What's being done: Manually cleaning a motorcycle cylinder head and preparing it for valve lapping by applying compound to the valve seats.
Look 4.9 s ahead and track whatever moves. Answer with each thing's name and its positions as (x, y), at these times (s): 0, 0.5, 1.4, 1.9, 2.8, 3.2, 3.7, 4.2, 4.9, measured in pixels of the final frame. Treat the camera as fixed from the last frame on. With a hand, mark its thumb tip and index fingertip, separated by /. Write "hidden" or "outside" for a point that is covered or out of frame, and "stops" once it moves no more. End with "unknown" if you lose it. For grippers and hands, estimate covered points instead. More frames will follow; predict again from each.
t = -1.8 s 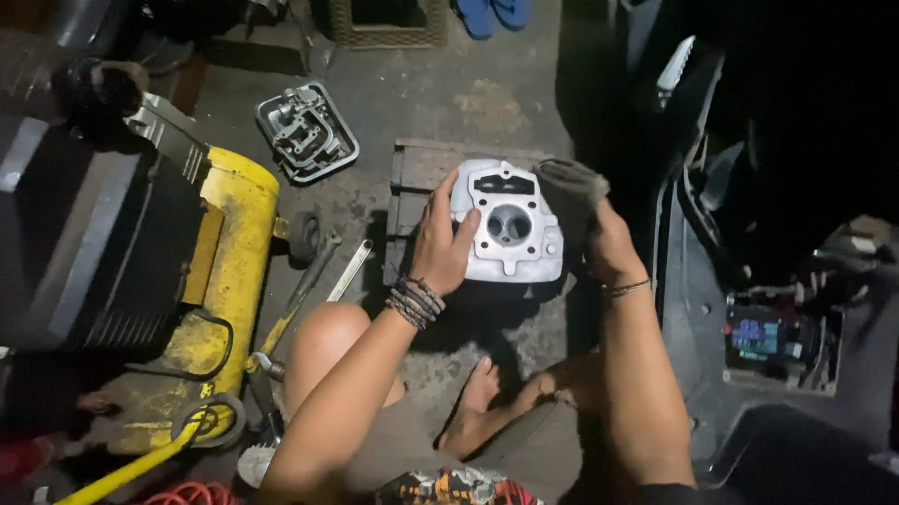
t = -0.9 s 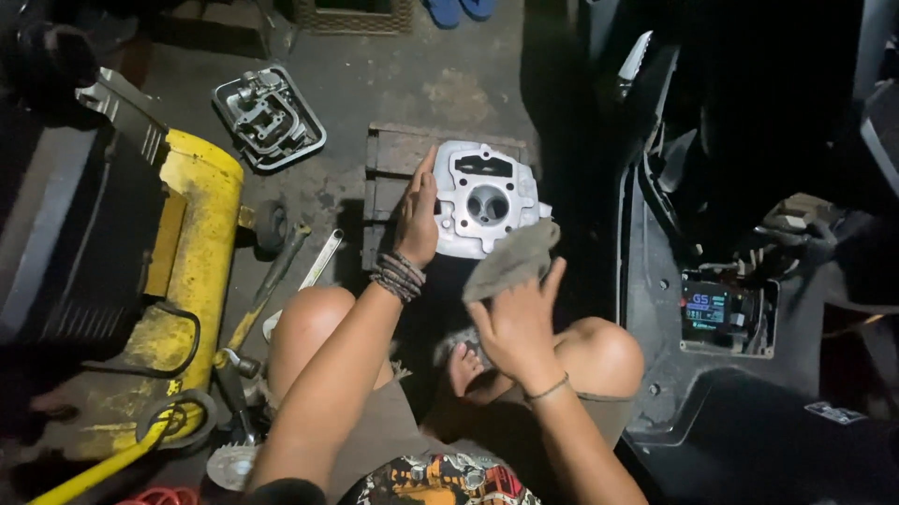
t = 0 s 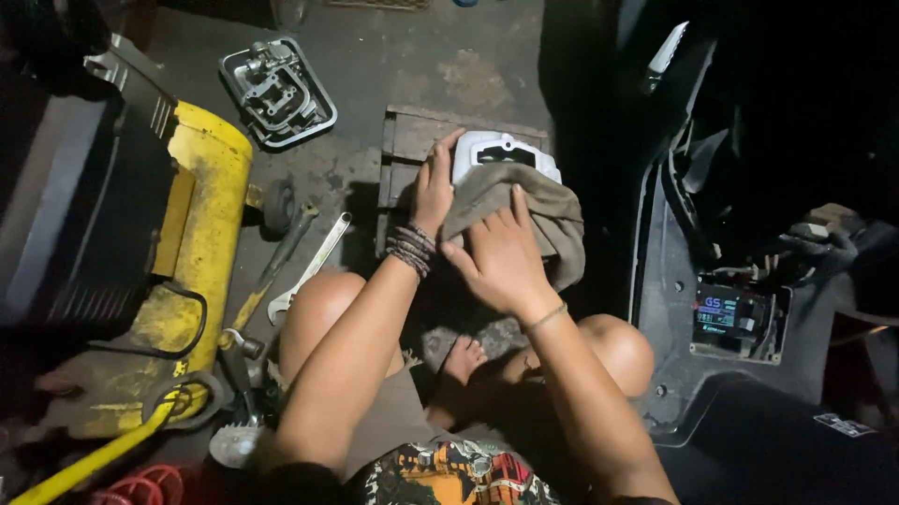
gray-brown rag: (517, 215) (523, 224) (514, 223) (512, 221) (528, 200) (521, 226) (517, 211) (523, 192) (527, 184)
left hand: (439, 147)/(464, 130) (446, 143)/(468, 129) (458, 139)/(474, 128) (458, 137)/(475, 135) (456, 142)/(473, 139) (464, 151)/(476, 143) (455, 148)/(470, 142) (446, 148)/(459, 134) (452, 138)/(464, 131)
right hand: (433, 247)/(477, 245) (444, 263)/(480, 258) (426, 249)/(462, 230) (431, 258)/(459, 213) (432, 201)/(465, 186) (428, 241)/(461, 226) (424, 235)/(456, 218) (429, 190)/(465, 172) (445, 173)/(479, 155)

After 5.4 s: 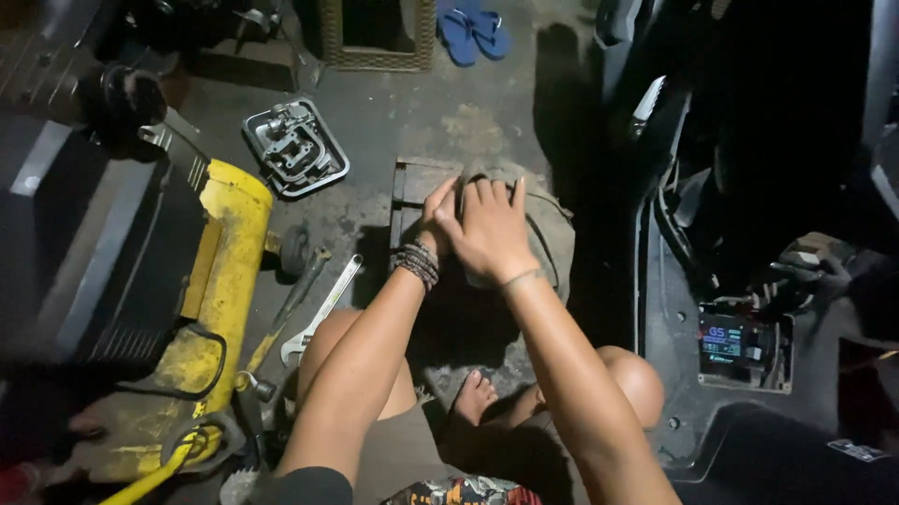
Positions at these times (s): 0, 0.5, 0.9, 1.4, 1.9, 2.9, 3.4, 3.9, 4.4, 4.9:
gray-brown rag: (528, 227) (524, 224) (527, 226) (544, 233) (529, 247) (532, 241) stops
right hand: (437, 215)/(469, 199) (432, 224)/(464, 204) (444, 227)/(473, 212) (496, 268)/(523, 228) (444, 294)/(475, 272) (453, 276)/(486, 258) (477, 298)/(502, 265) (455, 278)/(487, 254) (464, 289)/(494, 265) (486, 293)/(510, 271)

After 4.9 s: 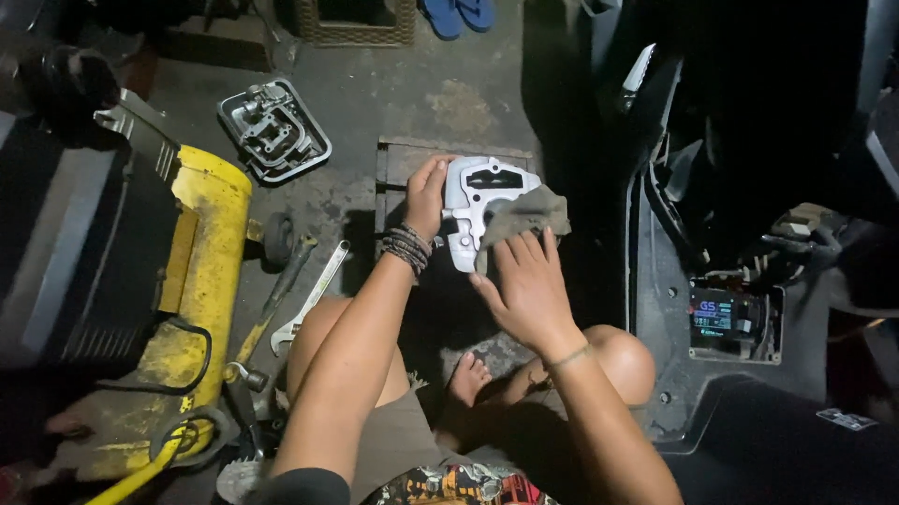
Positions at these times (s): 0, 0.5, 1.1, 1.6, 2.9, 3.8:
gray-brown rag: (524, 222) (527, 224) (525, 224) (524, 208) (517, 200) (534, 223)
left hand: (444, 161)/(461, 158) (444, 160)/(461, 160) (443, 161)/(458, 160) (440, 156)/(459, 157) (409, 158)/(447, 163) (449, 167)/(459, 161)
right hand: (472, 274)/(496, 251) (473, 286)/(494, 261) (460, 290)/(481, 267) (444, 238)/(470, 216) (427, 210)/(455, 182) (476, 274)/(505, 244)

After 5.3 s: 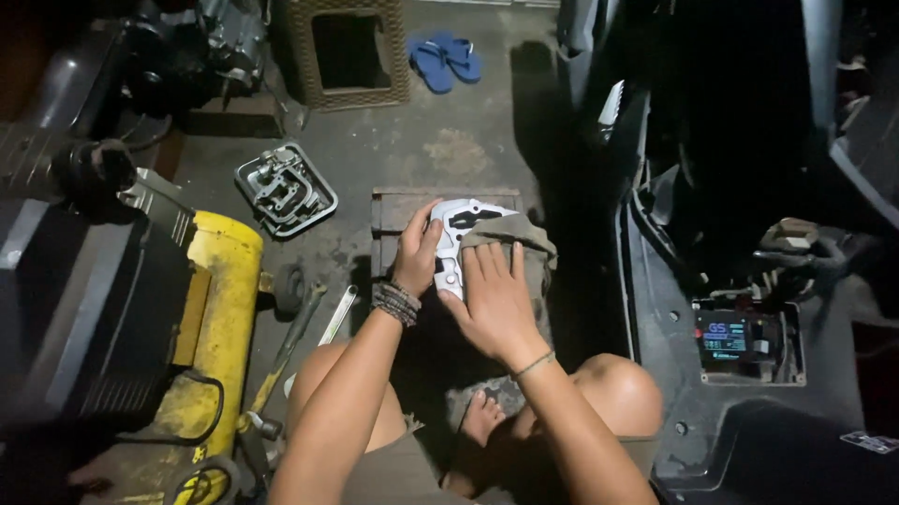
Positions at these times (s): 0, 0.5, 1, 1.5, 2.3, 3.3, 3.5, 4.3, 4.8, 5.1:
silver cylinder head: (476, 252) (476, 249) (478, 249) (477, 251) (477, 249) (485, 253) (484, 251) (485, 252) (494, 249) (494, 249)
gray-brown rag: (511, 245) (515, 249) (517, 246) (508, 257) (500, 268) (539, 239) (534, 228) (537, 265) (585, 323) (578, 293)
left hand: (438, 221)/(442, 202) (433, 220)/(436, 200) (433, 219)/(436, 202) (425, 217)/(436, 201) (420, 221)/(438, 203) (427, 219)/(440, 206) (429, 219)/(439, 205) (430, 215)/(441, 203) (425, 215)/(428, 193) (472, 248)/(445, 204)
right hand: (438, 292)/(469, 250) (448, 310)/(479, 267) (462, 298)/(492, 260) (432, 315)/(459, 261) (418, 342)/(442, 280) (503, 277)/(522, 245) (501, 262)/(518, 234) (519, 315)/(529, 284) (609, 320)/(607, 313) (621, 281)/(618, 270)

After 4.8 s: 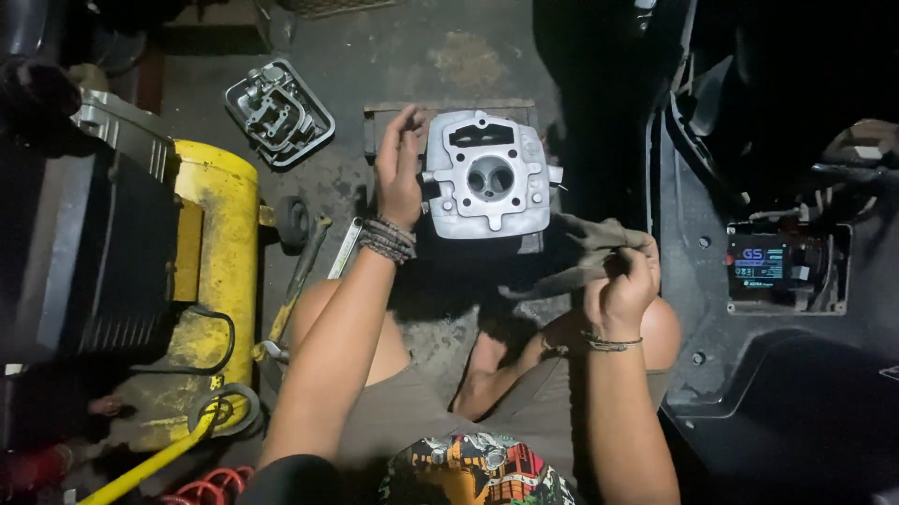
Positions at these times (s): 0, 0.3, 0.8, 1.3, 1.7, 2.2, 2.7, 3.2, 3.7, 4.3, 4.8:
silver cylinder head: (489, 174) (489, 174) (481, 169) (487, 169) (489, 177) (474, 189) (458, 154) (445, 138) stops
gray-brown rag: (597, 252) (595, 218) (548, 175) (562, 205) (559, 247) (551, 239) (508, 232) (503, 210) (514, 221) (521, 195) (521, 195)
left hand: (409, 133)/(415, 106) (461, 170)/(429, 117) (509, 207)/(482, 148) (482, 209)/(468, 137) (473, 190)/(457, 126) (418, 162)/(408, 152) (397, 102)/(411, 99) (381, 118)/(374, 95) (501, 260)/(495, 236) (496, 284)/(497, 231) (528, 274)/(529, 241)
right hand: (625, 249)/(623, 240) (644, 203)/(641, 190) (553, 188)/(551, 174) (530, 217)/(538, 209) (512, 241)/(522, 235) (523, 233)/(537, 201) (486, 231)/(516, 190) (490, 216)/(509, 172) (513, 224)/(520, 220) (547, 195)/(552, 174) (525, 194)/(542, 173)

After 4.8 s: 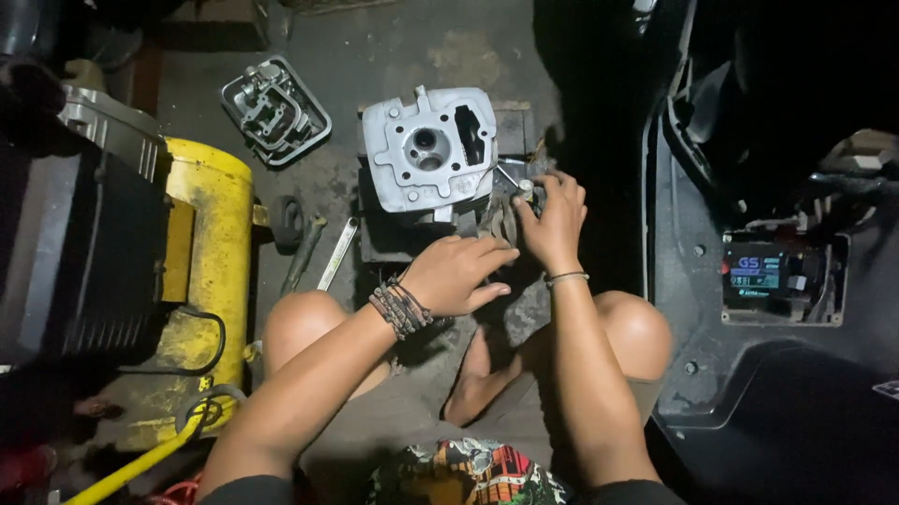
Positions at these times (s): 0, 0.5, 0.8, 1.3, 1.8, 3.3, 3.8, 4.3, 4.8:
small yellow compound tube: (524, 196) (513, 175) (499, 197) (501, 193) (501, 187) (512, 184) (486, 180) (514, 173) (501, 176)
small whitish tube cap: (525, 185) (503, 163) (484, 192) (481, 197) (479, 197) (418, 168) stops
left hand: (509, 289)/(512, 255) (464, 223)/(465, 196) (470, 217)/(473, 185) (479, 213)/(478, 192) (489, 220)/(465, 199) (431, 182)/(419, 168) stops
right hand: (515, 204)/(533, 184) (506, 189)/(499, 156) (499, 210)/(499, 188) (484, 221)/(492, 185) (495, 199)/(489, 201) (507, 192)/(510, 190) (480, 188)/(485, 184) (511, 179)/(508, 181) (499, 178)/(500, 179)

